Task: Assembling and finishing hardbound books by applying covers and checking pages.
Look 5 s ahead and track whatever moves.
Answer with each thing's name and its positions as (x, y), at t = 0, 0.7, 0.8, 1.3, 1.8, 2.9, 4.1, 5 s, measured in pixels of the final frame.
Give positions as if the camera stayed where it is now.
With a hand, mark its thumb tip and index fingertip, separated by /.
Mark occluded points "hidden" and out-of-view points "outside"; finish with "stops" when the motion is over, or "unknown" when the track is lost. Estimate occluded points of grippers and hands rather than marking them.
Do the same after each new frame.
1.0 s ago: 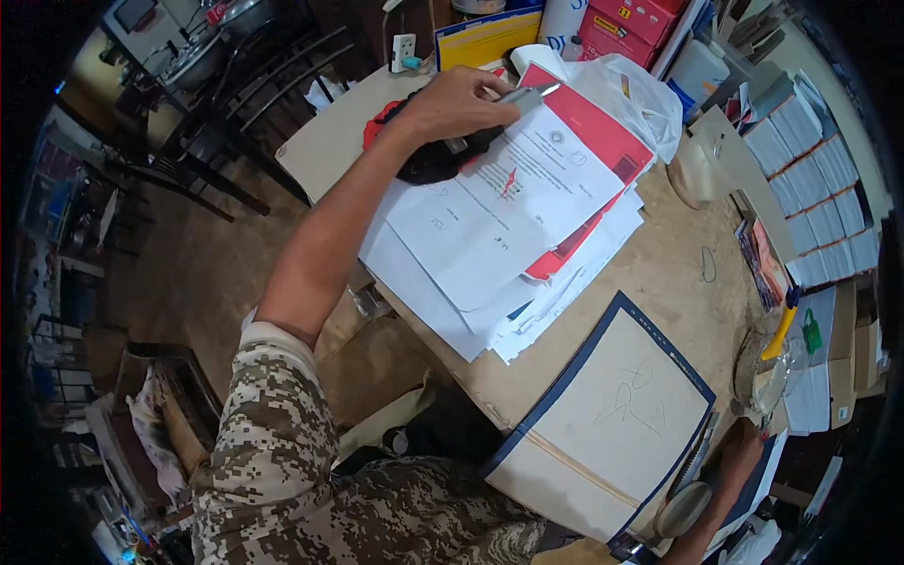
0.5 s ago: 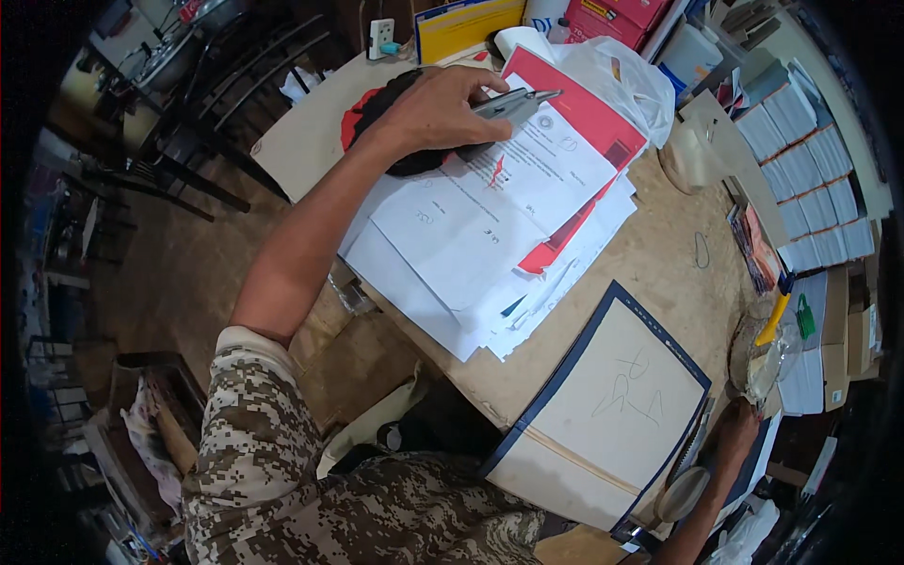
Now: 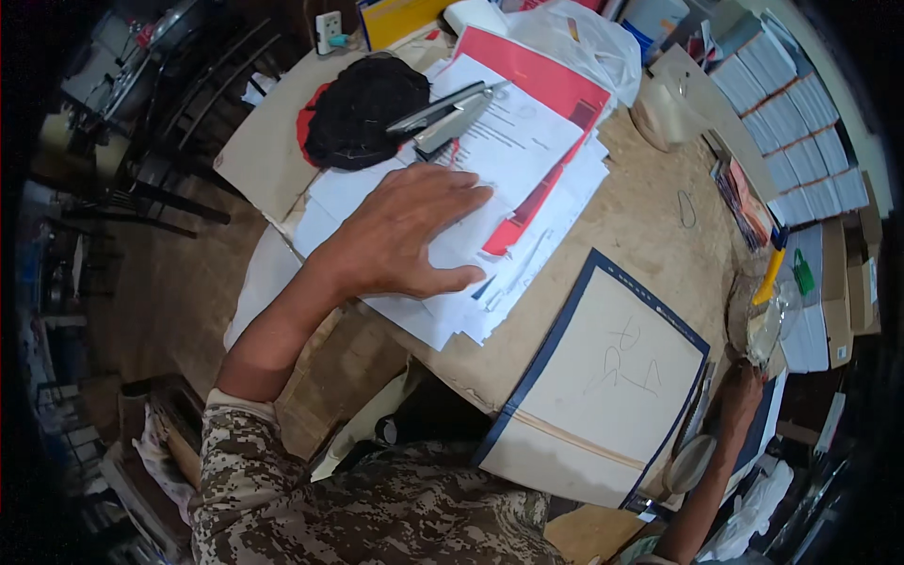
white printed sheet with red mark: (473, 177) (466, 159) (473, 176) (460, 170) (465, 178) stops
blue-edged cardboard book cover: (596, 384) (596, 384) (596, 384) (596, 384) (596, 384) (554, 415) (353, 363) (441, 328)
round translucent plastic lid: (691, 463) (691, 463) (691, 463) (691, 463) (691, 463) (725, 439) (736, 445) (736, 445)
grey utility knife: (698, 410) (698, 410) (698, 410) (698, 410) (698, 410) (698, 410) (718, 394) (719, 424)
long flat pale strip: hidden hidden hidden hidden hidden (694, 418) (704, 415) (706, 439)
left hand: (469, 256)/(486, 194) (429, 201)/(429, 202) (447, 230)/(450, 213) (512, 324)/(509, 230) (487, 380)/(507, 341) (457, 422)/(461, 403) (287, 340)/(316, 328) (325, 346)/(354, 327)
right hand: (739, 373)/(739, 366) (736, 374)/(738, 364) (735, 373)/(737, 362) (737, 377)/(739, 366) (720, 455)/(726, 438) (693, 466)/(709, 454) (707, 391)/(725, 373) (606, 458)/(624, 439)

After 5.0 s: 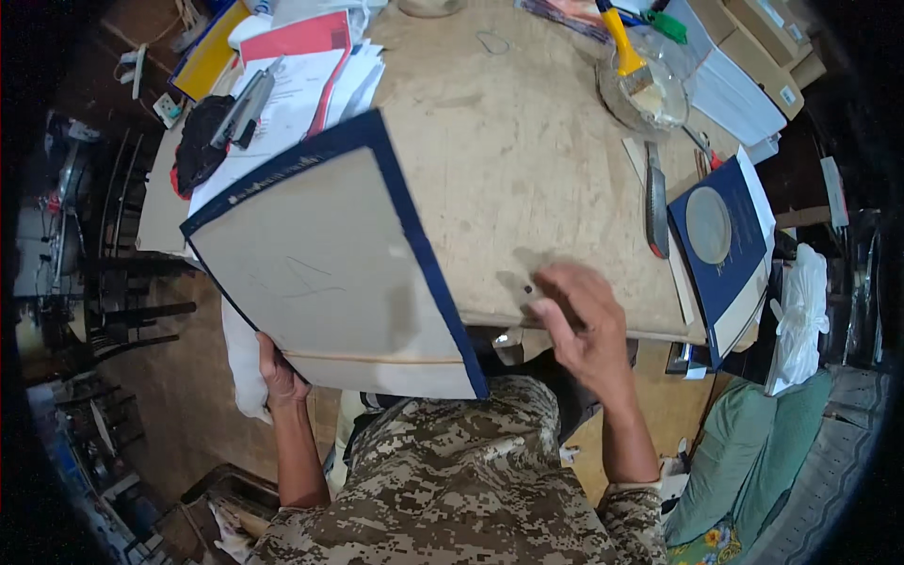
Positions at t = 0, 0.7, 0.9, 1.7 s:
blue-edged cardboard book cover: (332, 268) (462, 252) (462, 254) (473, 253)
left hand: (257, 336)/(276, 310) (349, 312)/(369, 317) (352, 311)/(371, 316) (359, 306)/(377, 309)
right hand: (537, 304)/(542, 272) (577, 291)/(593, 256) (579, 292)/(596, 258) (579, 298)/(587, 271)

